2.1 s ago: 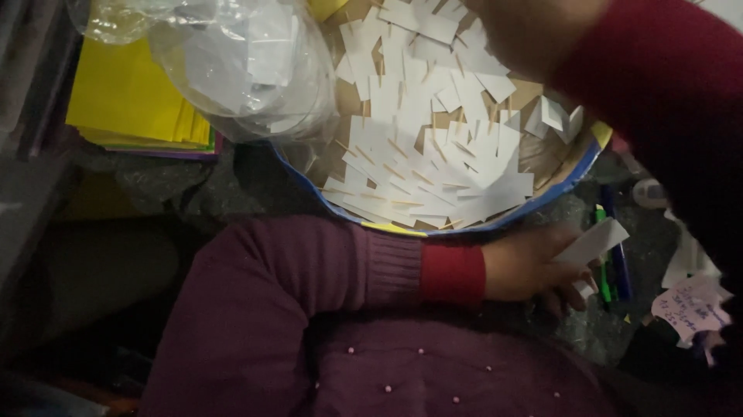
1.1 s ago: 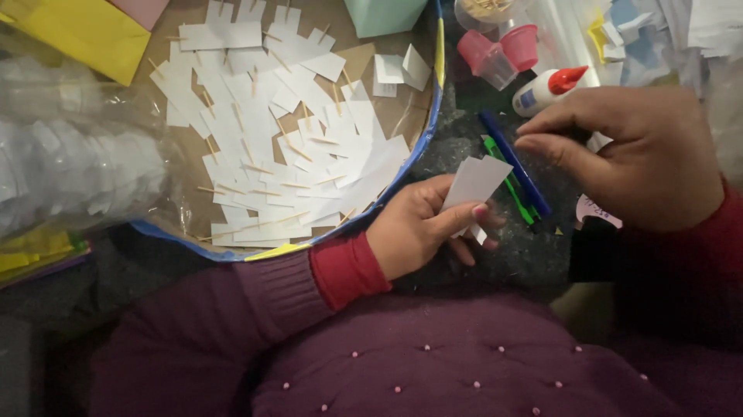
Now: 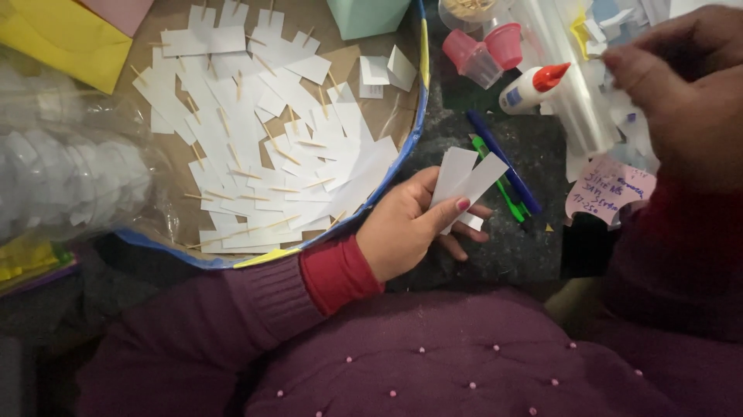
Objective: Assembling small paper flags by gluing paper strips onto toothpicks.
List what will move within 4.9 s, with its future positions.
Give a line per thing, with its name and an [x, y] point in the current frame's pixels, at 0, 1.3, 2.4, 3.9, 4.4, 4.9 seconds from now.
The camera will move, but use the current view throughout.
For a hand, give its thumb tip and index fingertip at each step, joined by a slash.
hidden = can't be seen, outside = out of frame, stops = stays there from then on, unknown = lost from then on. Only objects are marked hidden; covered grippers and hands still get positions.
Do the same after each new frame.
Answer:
white glue bottle with red nozzle: [531, 89] [618, 127] [560, 159] [534, 163] [647, 84] [556, 73]
left hand: [462, 204]/[474, 185] [458, 206]/[471, 181] [457, 205]/[470, 169] [461, 210]/[476, 180] [462, 210]/[476, 184] [461, 211]/[473, 190]
right hand: [597, 76]/[609, 70] [604, 157]/[608, 82] [526, 183]/[543, 138] [508, 185]/[524, 139] [642, 114]/[628, 75] [556, 115]/[597, 41]

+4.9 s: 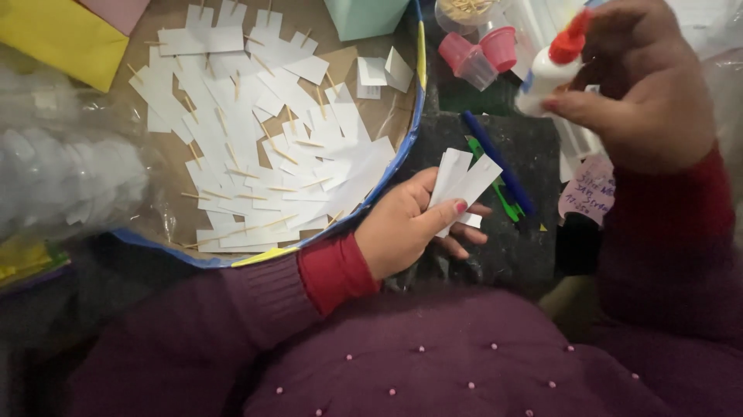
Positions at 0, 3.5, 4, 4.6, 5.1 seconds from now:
white glue bottle with red nozzle: [551, 70] [535, 87] stops
right hand: [553, 112]/[591, 38] [608, 20]/[591, 18] [530, 170]/[513, 161] [527, 171]/[520, 163] [520, 162]/[511, 163]

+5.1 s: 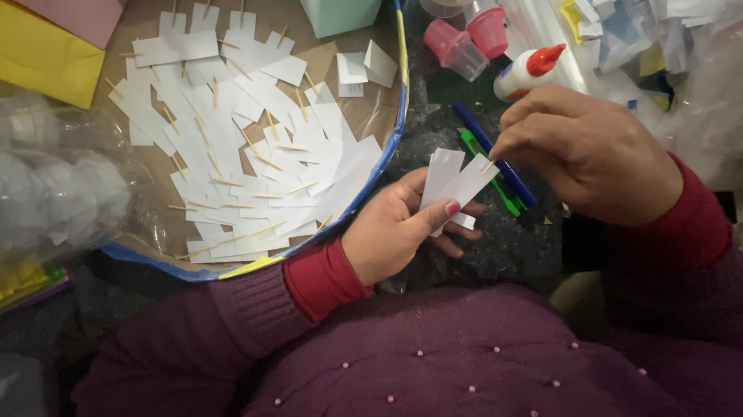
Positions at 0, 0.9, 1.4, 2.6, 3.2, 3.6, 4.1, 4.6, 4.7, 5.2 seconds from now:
stack of white paper strips: [440, 181] [446, 186] [450, 195] [452, 195] [453, 195] [452, 195] [449, 193] stops
white paper flag strip: [468, 185] [475, 191] [480, 202] [483, 202] [483, 202] [483, 202] [480, 197] stops
white paper flag strip: [443, 176] [449, 182] [456, 191] [458, 190] [458, 190] [458, 191] [455, 188] stops
wooden toothpick: [489, 166] [495, 166] [507, 180] [507, 182] [508, 184] [507, 184] [503, 177] [498, 179] stops
left hand: [452, 208]/[465, 178] [455, 212]/[469, 185] [459, 222]/[474, 199] [461, 223]/[476, 200] [461, 224]/[476, 200] [462, 224]/[475, 202] [459, 220]/[475, 191] stops
right hand: [511, 153]/[502, 155] [509, 153]/[503, 151] [496, 159]/[477, 159] [495, 157]/[481, 157] [493, 163]/[480, 165] [493, 159]/[481, 163] [540, 149]/[551, 136] [505, 164]/[538, 189] [500, 168]/[535, 192] [502, 168]/[520, 187]

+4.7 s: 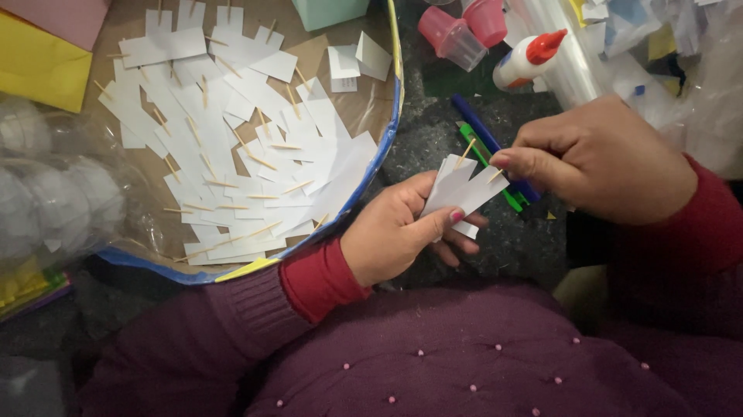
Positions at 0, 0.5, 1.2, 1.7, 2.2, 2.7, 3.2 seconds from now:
white paper flag strip: [450, 183] [450, 183] [451, 182] [451, 181] [448, 178] [446, 177] [437, 175]
wooden toothpick: [498, 173] [496, 172] [496, 168] [496, 167] [494, 167] [497, 159] [496, 156]
wooden toothpick: [466, 152] [464, 152] [462, 152] [462, 151] [458, 147] [455, 145] [445, 142]
right hand: [501, 161]/[537, 185] [503, 161]/[521, 180] [510, 159]/[501, 166] [509, 160]/[501, 165] [510, 165]/[500, 165] [517, 162]/[505, 141] [510, 194]/[506, 186]

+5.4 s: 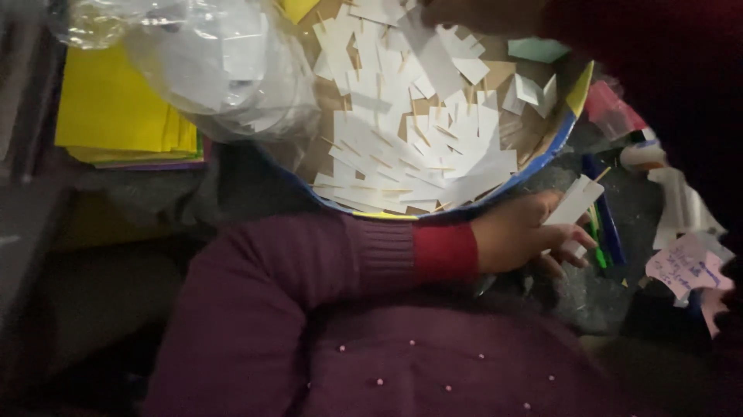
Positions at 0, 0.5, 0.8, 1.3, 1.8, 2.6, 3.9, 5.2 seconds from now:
stack of white paper strips: [569, 211] [578, 216] [577, 213] [574, 211] [578, 212] [578, 211] [572, 205] [584, 209]
white paper flag strip: [574, 205] [583, 213] [581, 209] [579, 206] [582, 208] [584, 207] [592, 202] [627, 207]
wooden toothpick: [598, 178] [608, 188] [605, 181] [603, 177] [606, 177] [604, 170] [606, 164] [644, 184]
left hand: [583, 229]/[584, 218] [586, 239]/[590, 225] [584, 236]/[591, 227] [570, 232]/[591, 222] [582, 230]/[599, 223] [586, 236]/[605, 210] stops

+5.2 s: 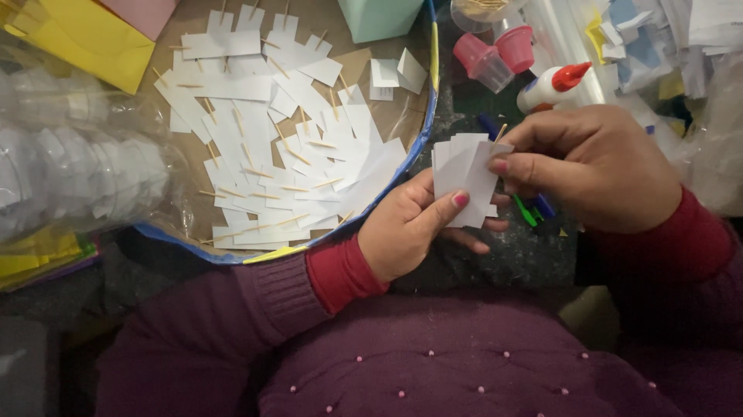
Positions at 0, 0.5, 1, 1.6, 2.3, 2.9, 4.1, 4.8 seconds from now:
stack of white paper strips: [459, 177] [461, 183] [462, 181] [460, 180] [463, 183] [457, 176] [474, 179] [468, 175]
white paper flag strip: [492, 164] [494, 158] [485, 167] [493, 173] [492, 179] [486, 171] [185, 132] [197, 137]
wooden toothpick: [499, 136] [503, 131] [504, 139] [508, 145] [509, 136] [520, 117] hidden hidden
right hand: [503, 169]/[492, 166] [501, 166]/[495, 172] [498, 177]/[494, 167] [499, 176]/[507, 173] [504, 177]/[510, 177] [520, 154]/[522, 148] [197, 94]/[209, 91] [361, 54]/[361, 47]

